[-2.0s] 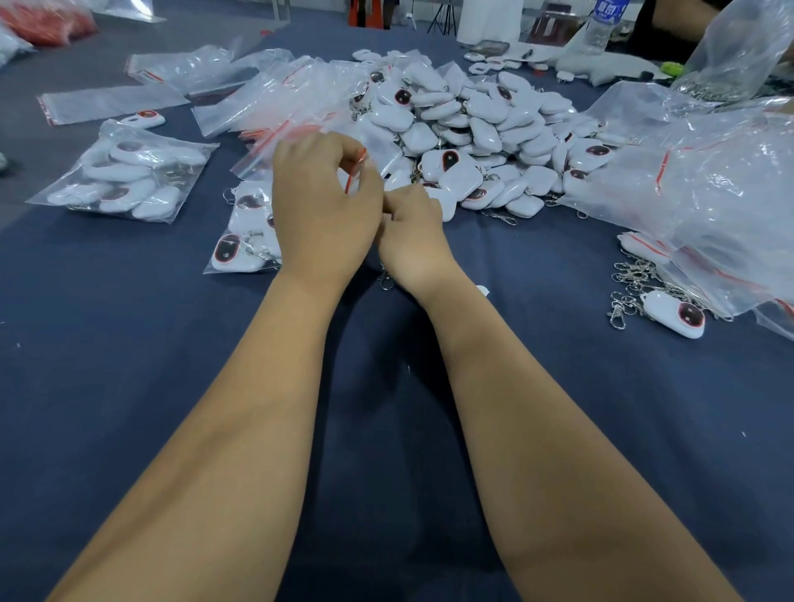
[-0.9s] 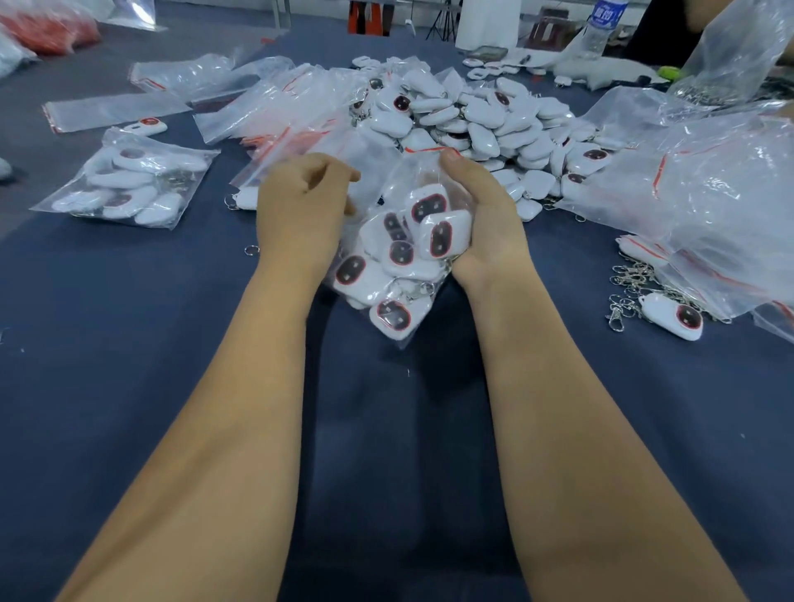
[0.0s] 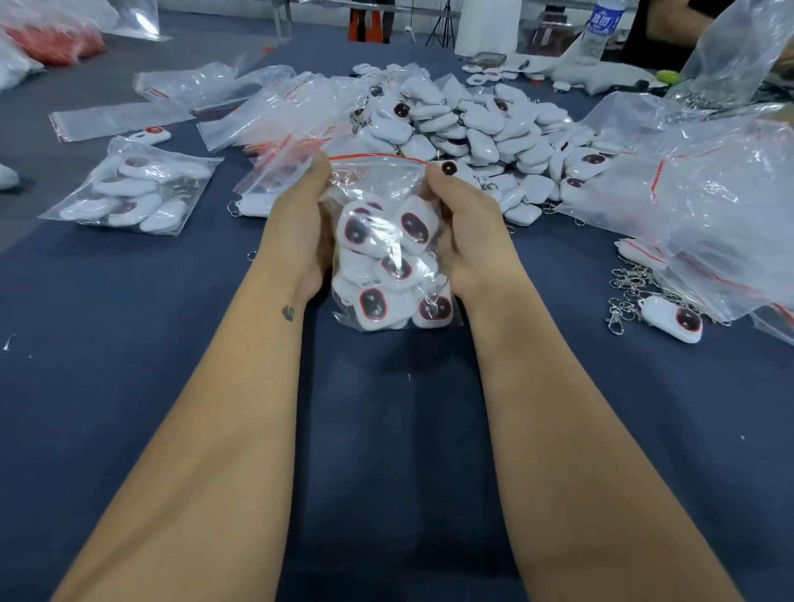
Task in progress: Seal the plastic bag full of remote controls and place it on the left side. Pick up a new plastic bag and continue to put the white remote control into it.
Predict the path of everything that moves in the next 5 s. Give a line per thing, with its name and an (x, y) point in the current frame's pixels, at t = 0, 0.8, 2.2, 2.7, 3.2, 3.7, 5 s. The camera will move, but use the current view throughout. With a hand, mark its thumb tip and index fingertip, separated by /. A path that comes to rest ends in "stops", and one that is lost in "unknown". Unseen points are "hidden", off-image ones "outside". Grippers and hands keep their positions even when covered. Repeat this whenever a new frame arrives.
clear zip bag full of white remotes: (388, 246) (390, 252) (389, 256) (390, 259) (390, 258) (330, 237) (149, 193)
left hand: (324, 156)/(366, 174) (343, 177)/(349, 185) (368, 185)/(371, 198) (388, 195)/(390, 199) (375, 187)/(382, 195) (351, 216)/(332, 205) (337, 170)/(349, 177)
right hand: (421, 180)/(421, 196) (432, 185)/(437, 188) (402, 196)/(411, 197) (388, 200)/(391, 200) (393, 190)/(387, 199) (385, 143)/(353, 162) (393, 200)/(391, 180)

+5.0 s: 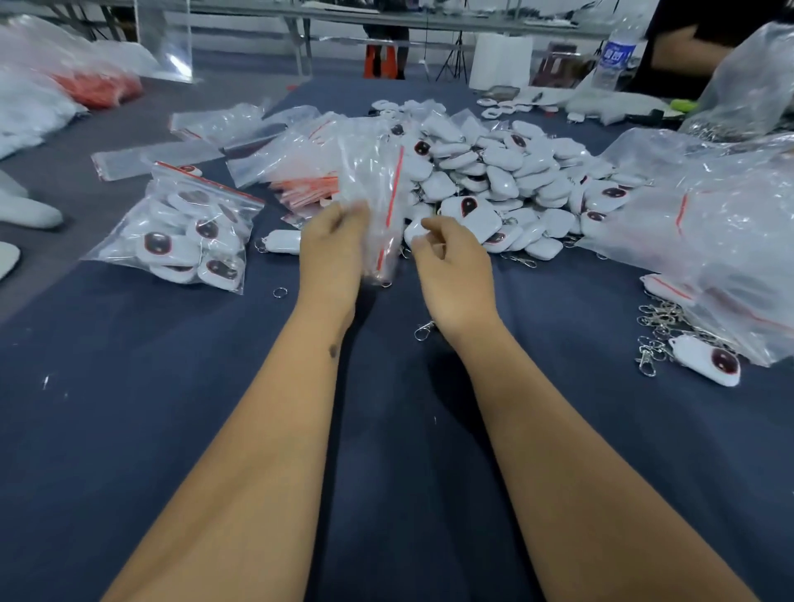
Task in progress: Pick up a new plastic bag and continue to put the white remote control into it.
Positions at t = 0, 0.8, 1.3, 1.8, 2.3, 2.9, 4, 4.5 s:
clear zip bag with red seal: (375, 199) (419, 213) (431, 223) (414, 215) (388, 219) (389, 223) (358, 209) (363, 231)
clear zip bag with red seal: (366, 199) (320, 200) (290, 261) stops
left hand: (362, 210)/(374, 217) (306, 201)/(266, 184) (441, 227)/(416, 180) (409, 204)/(417, 208) (398, 224)/(410, 211) (399, 241)/(416, 238) (313, 202)/(334, 176) (364, 241)/(381, 214)
right hand: (416, 238)/(413, 218) (472, 218)/(457, 235) (447, 220)/(431, 224) (428, 210)/(416, 208) (407, 244)/(407, 249) (408, 242)/(409, 247) (400, 234)/(399, 231) (450, 262)/(457, 235)

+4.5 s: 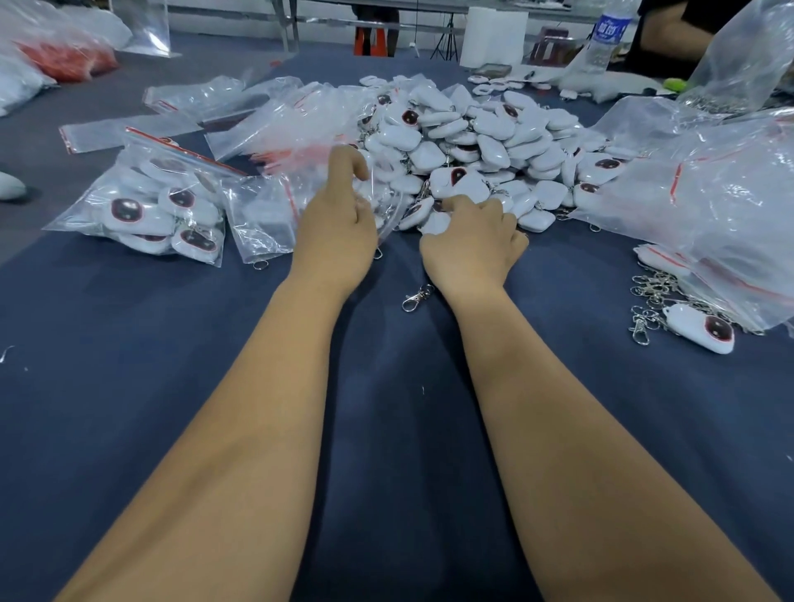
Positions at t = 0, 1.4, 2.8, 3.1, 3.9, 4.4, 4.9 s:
white keychain remote control: (440, 222) (429, 217) (398, 202) (395, 203) (400, 210) (396, 211) (387, 195)
left hand: (348, 210)/(366, 181) (381, 226)/(378, 186) (388, 196)/(400, 197) (388, 198)/(391, 210) (389, 202)/(399, 208) (386, 200)/(393, 211) (373, 196)/(349, 168)
right hand: (440, 233)/(446, 206) (432, 212)/(427, 201) (390, 228)/(395, 198) (389, 232)/(392, 198) (402, 211)/(393, 195) (400, 215)/(387, 199) (398, 195)/(399, 184)

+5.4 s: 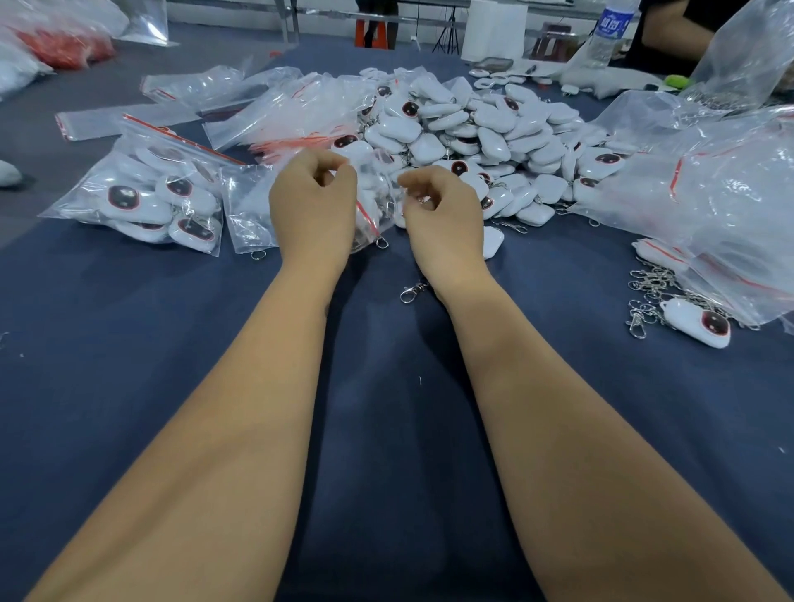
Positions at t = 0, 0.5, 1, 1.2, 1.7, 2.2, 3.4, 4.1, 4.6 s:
clear zip bag with red seal: (325, 201) (319, 181) (342, 205) (329, 202) (321, 200) (318, 200) (331, 207) stops
white keychain remote control: hidden (408, 218) (418, 199) (434, 185) (432, 199) (407, 177) (397, 197) stops
left hand: (344, 169)/(354, 162) (336, 163)/(341, 140) (374, 205)/(404, 204) (377, 208)/(390, 192) (368, 201)/(379, 184) (375, 211)/(386, 201) (390, 191)/(392, 211) (390, 190)/(394, 209) (388, 190)/(388, 215)
right hand: (414, 205)/(396, 184) (404, 229)/(402, 212) (440, 179)/(446, 211) (460, 176)/(454, 198) (426, 148)/(435, 186) (400, 196)/(412, 170) (396, 203)/(385, 187) stops

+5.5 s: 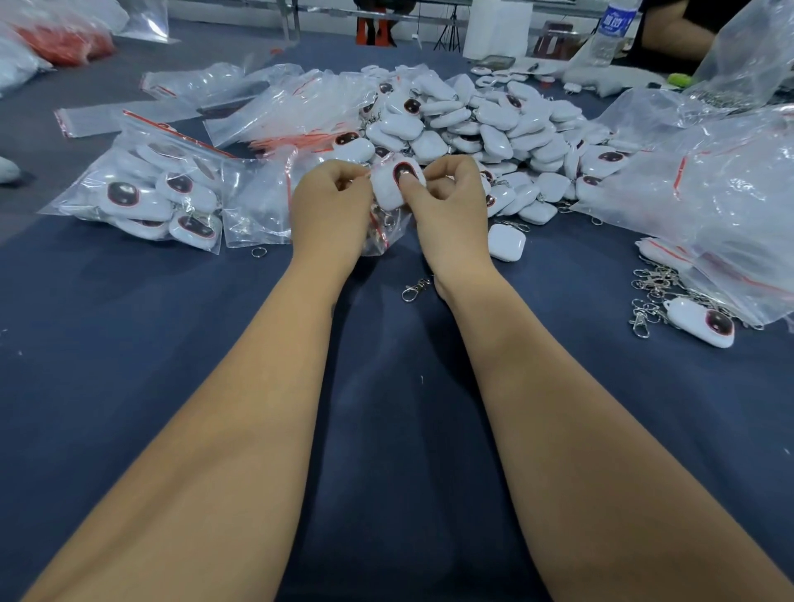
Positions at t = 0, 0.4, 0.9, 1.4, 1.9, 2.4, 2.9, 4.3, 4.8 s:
clear zip bag with red seal: (329, 204) (315, 198) (332, 203) (331, 207) (324, 200) (304, 204) (317, 206) stops
white keychain remote control: (506, 242) (506, 242) (463, 225) (420, 209) (428, 183) (412, 179) (410, 177) (399, 200) (400, 200)
left hand: (362, 183)/(379, 174) (359, 165)/(365, 155) (360, 178)/(366, 160) (371, 193)/(397, 180) (364, 208)/(394, 178) (349, 209)/(375, 173) (358, 188)/(387, 163) (382, 192)/(391, 212) (388, 193)/(388, 212)
right hand: (400, 176)/(423, 178) (385, 210)/(366, 197) (433, 236)/(434, 207) (434, 195)/(439, 171) (415, 182)/(417, 167) (396, 194)/(402, 198) (401, 200)/(397, 194) (401, 199)/(393, 187) (405, 206)/(389, 183)

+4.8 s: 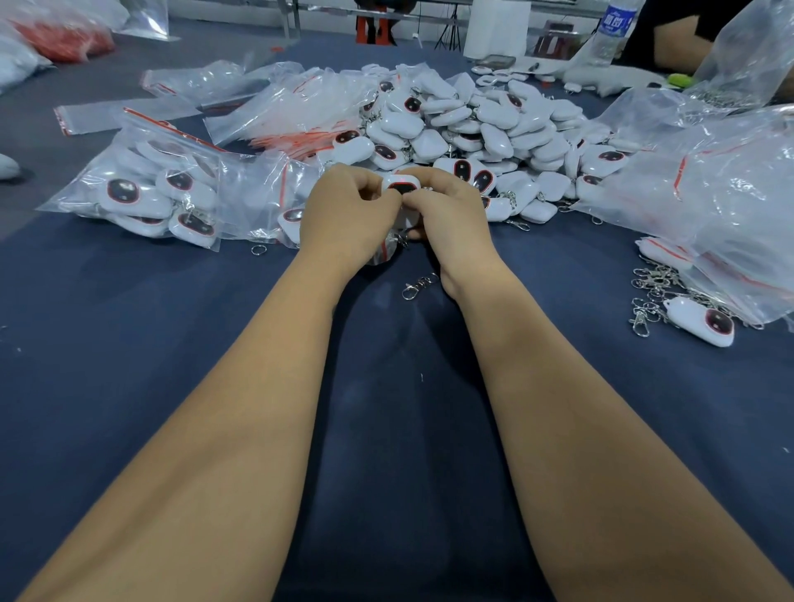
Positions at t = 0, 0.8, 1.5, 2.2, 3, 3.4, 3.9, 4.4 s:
clear zip bag with red seal: (320, 209) (320, 207) (301, 202) (292, 203) (283, 207) stops
white keychain remote control: (401, 199) (414, 174) hidden hidden hidden hidden hidden hidden
white keychain remote control: hidden hidden (458, 203) (436, 213) (425, 199) (412, 197) stops
left hand: (389, 192)/(389, 210) (371, 186)/(380, 159) (360, 167)/(363, 133) (331, 179)/(352, 167) (423, 213)/(438, 184) (403, 214)/(424, 171) (403, 207)/(409, 177) (410, 194)/(407, 177)
right hand: (406, 204)/(389, 181) (417, 185)/(430, 170) (385, 221)/(357, 216) (430, 232)/(424, 194) (436, 177)/(427, 171) (426, 205)/(406, 180) (413, 205)/(394, 182) (420, 203)/(408, 180)

